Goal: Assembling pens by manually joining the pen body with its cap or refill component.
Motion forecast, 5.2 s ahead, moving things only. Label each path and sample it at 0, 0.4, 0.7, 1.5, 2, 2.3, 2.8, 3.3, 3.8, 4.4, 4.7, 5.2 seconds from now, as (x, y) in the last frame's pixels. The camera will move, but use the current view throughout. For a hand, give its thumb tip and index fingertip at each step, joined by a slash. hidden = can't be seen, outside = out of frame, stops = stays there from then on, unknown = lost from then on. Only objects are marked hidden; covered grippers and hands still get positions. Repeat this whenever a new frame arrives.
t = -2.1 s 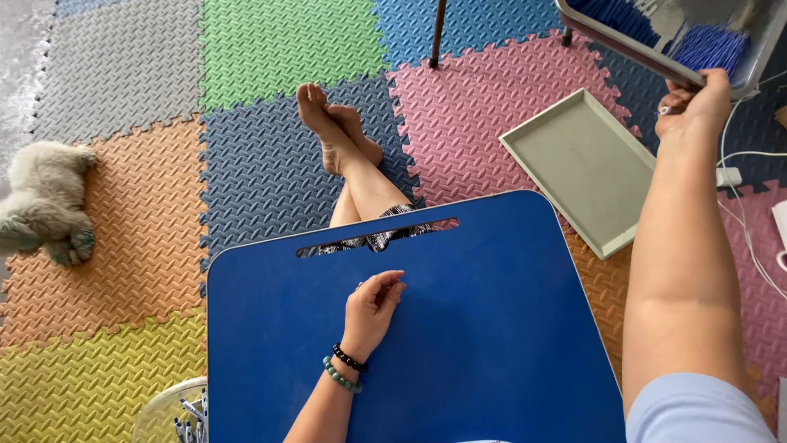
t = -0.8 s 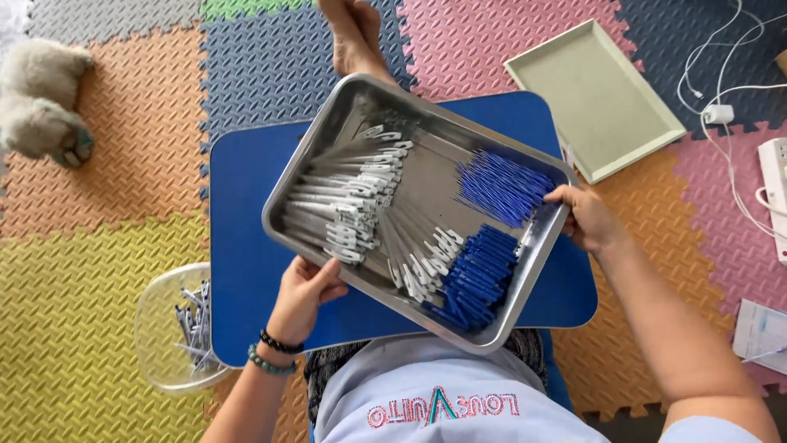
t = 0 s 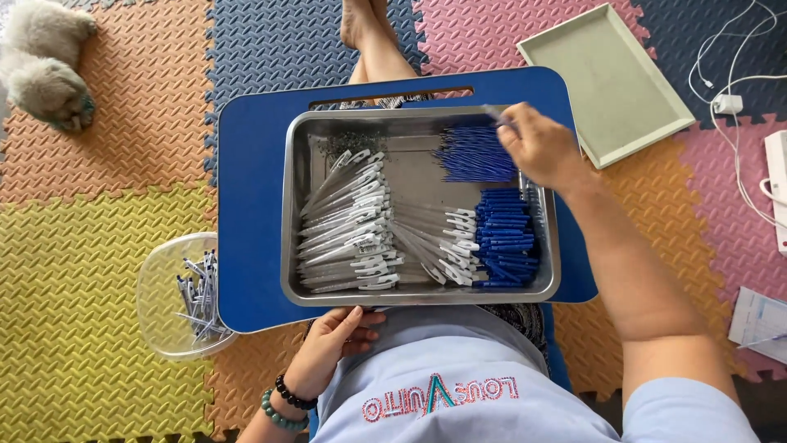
clear pen barrel with white clip: (499, 118) (462, 146) (434, 166) (470, 164) (489, 131) (489, 180) (404, 212) (391, 198) (326, 144) (333, 171) (331, 172) (341, 168)
left hand: (356, 311)/(374, 313) (354, 322)/(372, 322) (337, 275)/(347, 262) (355, 210)/(356, 197) (343, 222)/(344, 210) (345, 227)/(345, 218) (384, 219)/(389, 206) (363, 210)/(370, 200) (342, 174)/(327, 151) (346, 195)/(330, 176) (345, 196)/(329, 177) (349, 192)/(339, 174)
right hand: (506, 125)/(509, 120) (470, 154)/(465, 142) (442, 181)/(440, 180) (483, 185)/(477, 176) (496, 145)/(493, 136) (504, 194)/(501, 186) (429, 220)/(415, 211) (417, 161)/(416, 156) (382, 160)/(390, 152) (379, 170)/(383, 157) (379, 172)/(380, 160) (378, 167)/(373, 160)

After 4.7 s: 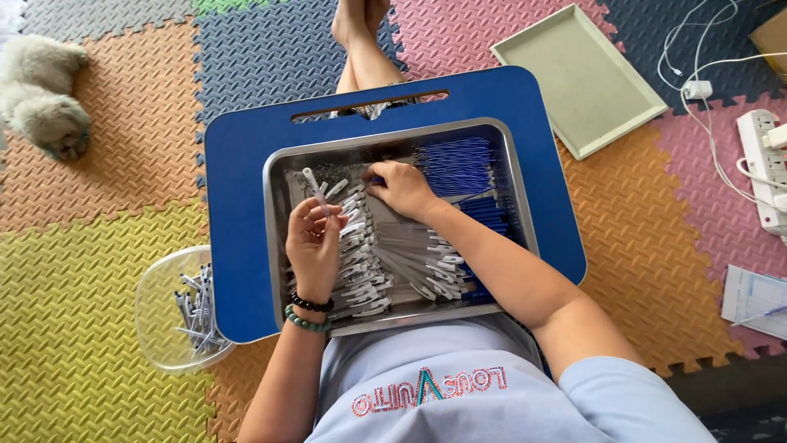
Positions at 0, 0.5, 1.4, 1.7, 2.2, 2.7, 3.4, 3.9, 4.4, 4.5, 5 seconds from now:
clear pen barrel with white clip: (318, 194) (328, 191) (358, 199) (360, 202) (333, 194) (322, 194) (333, 200) (345, 197) (357, 210) stops
thin blue ink refill: hidden hidden hidden hidden hidden hidden (438, 175) (480, 122) (382, 160) (382, 160) (370, 173)
left hand: (333, 217)/(316, 200) (337, 213)/(326, 197) (353, 216)/(351, 201) (356, 218)/(353, 202) (337, 211)/(323, 193) (329, 211)/(316, 188) (340, 214)/(329, 194) (348, 212)/(340, 192) (359, 220)/(354, 201) stops
right hand: (366, 192)/(367, 181) (364, 188)/(359, 181) (368, 170)/(374, 162) (365, 181)/(366, 176) (427, 159)/(425, 159) (461, 193)/(460, 191) (449, 170)/(455, 166) (520, 71)/(504, 84) (389, 135)/(385, 126) (392, 132)/(386, 125) (366, 160)/(356, 145)

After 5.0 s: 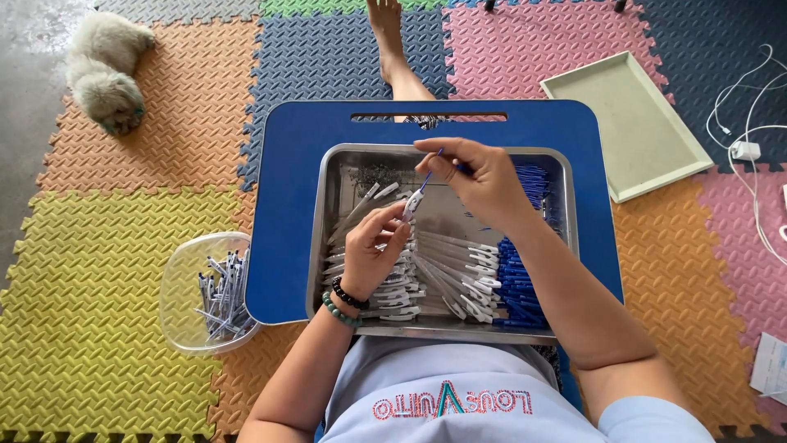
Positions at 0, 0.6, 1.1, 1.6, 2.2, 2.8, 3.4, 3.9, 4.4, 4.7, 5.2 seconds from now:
clear pen barrel with white clip: (408, 212) (381, 202) (426, 206) (435, 206) (439, 211) (439, 206) (434, 206) (436, 203) (437, 209) (439, 210) (222, 231)
blue pen push cap: hidden hidden hidden hidden (479, 177) (464, 173) (457, 181) (455, 186) hidden hidden hidden
left hand: (408, 225)/(407, 203) (379, 209)/(370, 188) (425, 221)/(420, 196) (430, 221)/(432, 203) (433, 223)/(436, 205) (431, 223)/(433, 206) (424, 222)/(424, 209) (425, 220)/(425, 208) (426, 223)/(428, 211) (428, 224)/(432, 211) (222, 249)/(216, 240)
right hand: (428, 162)/(420, 147) (462, 194)/(449, 187) (470, 183)/(464, 179) (459, 186)/(457, 184) (460, 188)/(467, 165) (462, 174)/(467, 157) (467, 168)/(462, 163) (461, 176)/(457, 182) (455, 185)/(463, 208) (458, 180)/(468, 211) (444, 202)/(443, 199)

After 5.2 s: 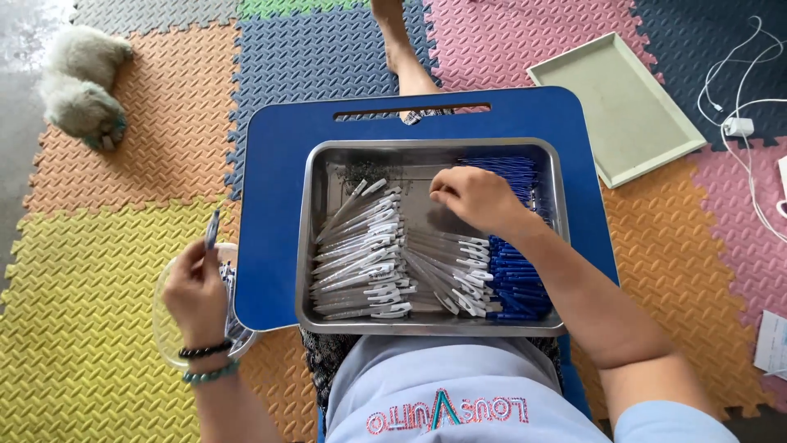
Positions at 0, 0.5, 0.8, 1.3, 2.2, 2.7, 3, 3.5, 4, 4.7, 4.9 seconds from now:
clear pen barrel with white clip: (344, 207) (344, 207) (353, 193) (400, 182) (415, 197) (383, 190) (390, 188) (414, 210) (416, 217) (412, 213) (409, 209)
left hand: (213, 252)/(207, 243) (321, 209)/(323, 190) (343, 201)/(350, 191) (395, 197)/(398, 171) (407, 208)/(417, 187) (386, 196)/(378, 174) (389, 200)/(385, 179) (411, 223)/(412, 200) (415, 229)/(416, 205) (410, 227)/(411, 202) (407, 224)/(407, 199)
right hand: (437, 197)/(436, 194) (420, 192)/(428, 185) (428, 197)/(435, 189) (438, 178)/(440, 169) (435, 184)/(431, 184) (496, 221)/(499, 215) (477, 199)/(473, 184) (459, 159)/(455, 153) (445, 164)/(444, 146) (449, 203)/(443, 177) (513, 208)/(511, 206)

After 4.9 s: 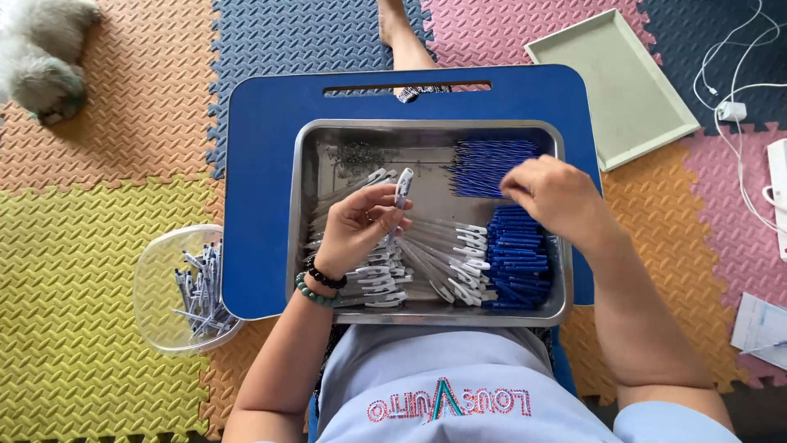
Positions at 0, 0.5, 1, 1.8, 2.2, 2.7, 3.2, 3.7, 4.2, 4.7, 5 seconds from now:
clear pen barrel with white clip: (401, 197) (397, 196) (400, 197) (398, 194) (397, 189) (406, 186) (401, 181) stops
blue pen push cap: hidden hidden hidden (431, 143) (423, 151) (430, 152) (423, 153) (425, 153) (423, 153) (422, 162) hidden
left hand: (399, 213)/(398, 186) (397, 210)/(394, 186) (401, 213)/(398, 187) (397, 212)/(393, 178) (397, 207)/(393, 173) (399, 206)/(399, 180) (392, 203)/(392, 182) (384, 199)/(388, 180) stops
right hand: (507, 193)/(506, 191) (513, 214)/(518, 207) (511, 214)/(519, 206) (430, 137)/(429, 140) (423, 146)/(424, 150) (438, 134)/(430, 123) (431, 139)/(428, 133) (436, 142)/(431, 138) (434, 143)/(428, 138) (431, 154)/(425, 156) (423, 164)/(421, 169)

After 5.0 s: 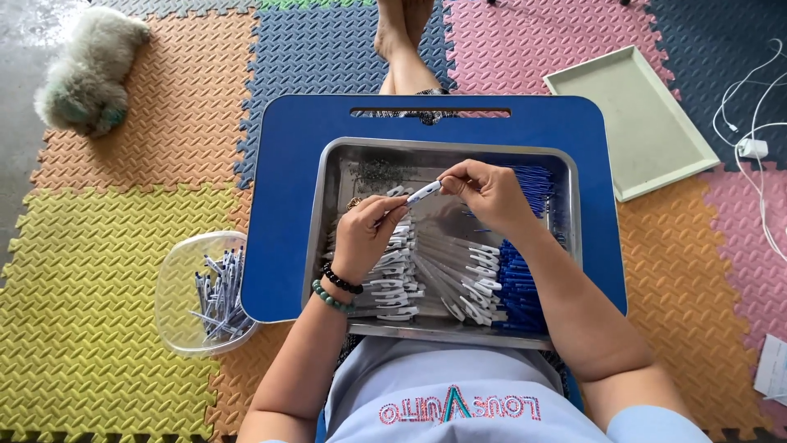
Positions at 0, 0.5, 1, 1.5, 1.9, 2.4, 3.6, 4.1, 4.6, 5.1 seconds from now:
clear pen barrel with white clip: (419, 194) (423, 199) (275, 178) hidden hidden hidden hidden hidden hidden hidden
clear pen barrel with white clip: hidden hidden hidden hidden hidden (394, 186) (437, 219) (421, 205) stops
left hand: (405, 208)/(409, 200) (408, 212)/(412, 203) (274, 197)/(270, 188) (228, 249)/(212, 232) (375, 200)/(390, 185) (391, 187)/(394, 182) (438, 211)/(441, 187) (418, 193)/(419, 163) stops
right hand: (445, 180)/(442, 185) (444, 174)/(452, 205) (443, 174)/(447, 178) (442, 189)/(448, 187) (451, 185)/(444, 176) (449, 180)/(443, 172) (446, 184)/(449, 182) (507, 160)/(511, 160) (505, 188)/(506, 186) (510, 189)/(511, 188)

